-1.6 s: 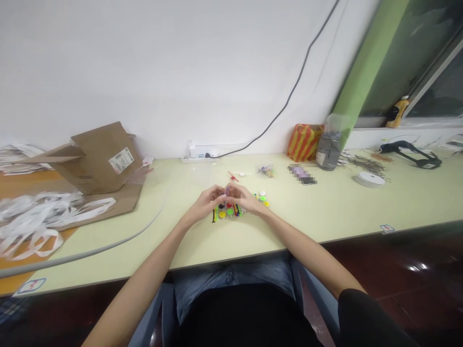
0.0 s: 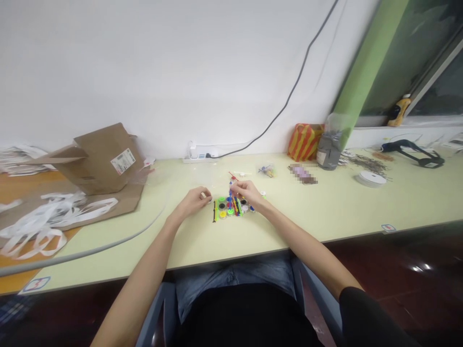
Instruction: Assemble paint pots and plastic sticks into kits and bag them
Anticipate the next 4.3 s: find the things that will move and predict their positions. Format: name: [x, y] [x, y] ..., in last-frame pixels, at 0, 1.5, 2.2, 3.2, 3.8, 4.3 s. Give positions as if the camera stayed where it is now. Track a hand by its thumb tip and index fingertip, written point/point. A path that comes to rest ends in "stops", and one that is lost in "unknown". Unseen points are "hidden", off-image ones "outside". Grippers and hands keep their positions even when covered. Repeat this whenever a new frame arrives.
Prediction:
blue plastic stick: [231, 196] [219, 212] stops
red round paint pot: [234, 178] [234, 178] [222, 186] [221, 195] [210, 189] [208, 193]
red plastic stick: [234, 176] [234, 176] [223, 186] [221, 197] [215, 205] [215, 212]
left hand: [213, 198]/[211, 199] [213, 195]/[214, 197] [220, 192]/[219, 186] [222, 199]/[221, 199] [213, 190]/[212, 189] [213, 195]/[212, 193]
right hand: [230, 188]/[233, 195] [244, 175]/[242, 174] [221, 187]/[224, 184] [224, 192]/[225, 196] [216, 197]/[220, 206] [234, 185]/[239, 194]

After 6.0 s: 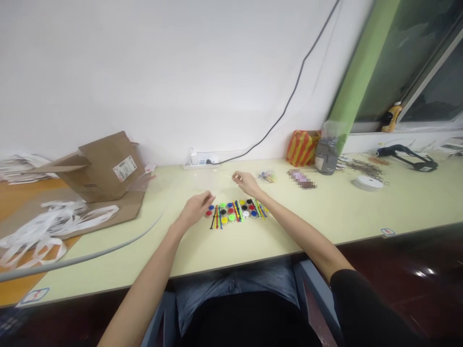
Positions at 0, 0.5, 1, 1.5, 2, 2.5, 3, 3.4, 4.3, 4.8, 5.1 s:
white round paint pot: [236, 178] [224, 201] [224, 203] [217, 202] [212, 199] [212, 209] [208, 217] stops
white plastic stick: [237, 177] [229, 197] [229, 198] [235, 192] [238, 188] [238, 187] [238, 186] [237, 187] [266, 172] [245, 197] [214, 213]
left hand: [215, 198]/[211, 204] [226, 205]/[225, 200] [229, 207]/[223, 206] [221, 203]/[218, 203] [217, 202]/[215, 199] [216, 213]/[215, 210] [214, 222]/[212, 219] [212, 222]/[205, 218] [206, 200]/[200, 206] [201, 199]/[199, 204] [202, 202]/[200, 208]
right hand: [236, 180]/[233, 181] [224, 204]/[226, 199] [226, 201]/[227, 201] [234, 195]/[236, 197] [237, 188]/[239, 191] [237, 188]/[238, 191] [237, 189]/[238, 191] [236, 189]/[238, 191] [264, 170]/[264, 176] [240, 193]/[246, 198] [215, 205]/[220, 215]

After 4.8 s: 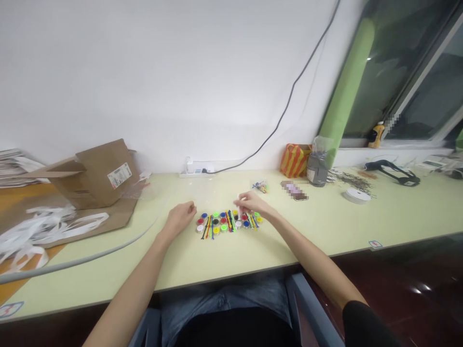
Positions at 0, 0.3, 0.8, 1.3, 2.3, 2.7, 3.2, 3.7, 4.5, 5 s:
white plastic stick: [239, 207] [207, 223] [206, 228] stops
clear plastic bag: [259, 187] [259, 187] [259, 187] [259, 191] [253, 191] stops
right hand: [233, 204]/[239, 208] [208, 215]/[212, 225] [230, 195]/[229, 198] [260, 190]/[259, 191] [267, 195]/[271, 196] [269, 196]/[269, 195] stops

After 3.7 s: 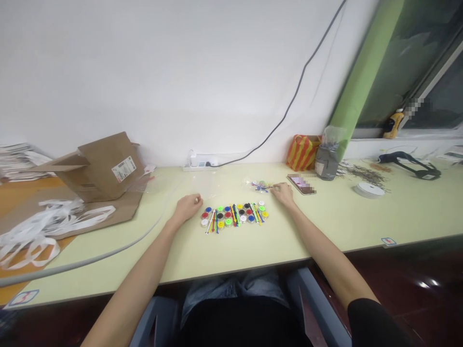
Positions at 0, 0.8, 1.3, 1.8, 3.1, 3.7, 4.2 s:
clear plastic bag: [258, 186] [256, 187] [257, 187] [256, 188] [260, 188] [265, 175] [241, 166]
green paint pot with stick: hidden hidden hidden hidden [260, 187] [255, 184] [248, 186]
left hand: [201, 201]/[201, 204] [201, 201]/[201, 204] [202, 201]/[201, 204] [202, 201]/[201, 204] [202, 201]/[201, 204] [202, 201]/[202, 204] [217, 198]/[216, 201]
right hand: [272, 189]/[274, 188] [274, 190]/[272, 188] [274, 190]/[272, 188] [274, 190]/[273, 188] [277, 186]/[277, 186] [279, 165]/[286, 156] [254, 177]/[263, 170]

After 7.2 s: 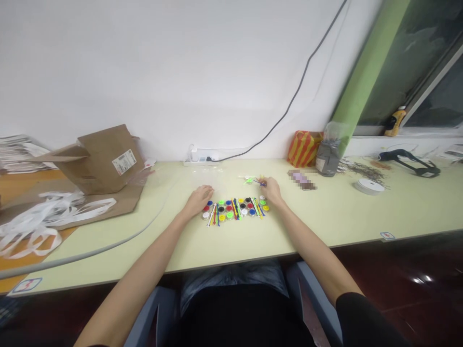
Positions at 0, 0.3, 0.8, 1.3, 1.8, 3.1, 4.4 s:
blue plastic stick: [261, 183] [258, 180] [233, 195] [233, 191] [233, 192] [267, 177] [276, 198]
blue round paint pot: [262, 184] [261, 182] [231, 196] [229, 195] [230, 195] [269, 179] [267, 197]
left hand: [214, 192]/[215, 193] [210, 187]/[214, 185] [234, 201]/[233, 197] [233, 198]/[229, 203] [234, 198]/[233, 198] [216, 190]/[217, 184] [202, 191]/[206, 188]
right hand: [264, 187]/[260, 184] [259, 183]/[258, 182] [232, 197]/[235, 197] [234, 196]/[233, 196] [234, 194]/[235, 193] [257, 187]/[259, 187] [267, 195]/[274, 197]

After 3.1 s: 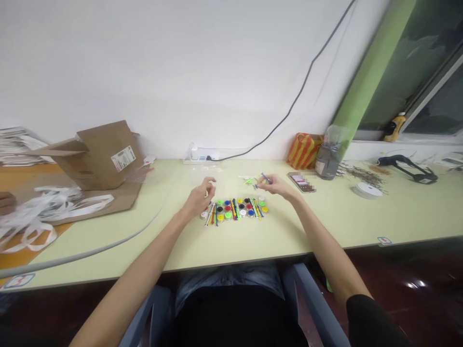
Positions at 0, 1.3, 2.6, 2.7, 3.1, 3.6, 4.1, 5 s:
blue plastic stick: [266, 178] [275, 199] [276, 206] stops
blue round paint pot: [268, 180] [266, 199] stops
left hand: [215, 190]/[216, 184] [201, 190]/[205, 188] [194, 190]/[194, 193] stops
right hand: [257, 188]/[258, 188] [266, 196]/[273, 199] [273, 206]/[282, 206] [273, 207]/[282, 206] [271, 207]/[281, 207] [267, 197]/[279, 203] [270, 193]/[275, 198] [250, 179]/[246, 179]

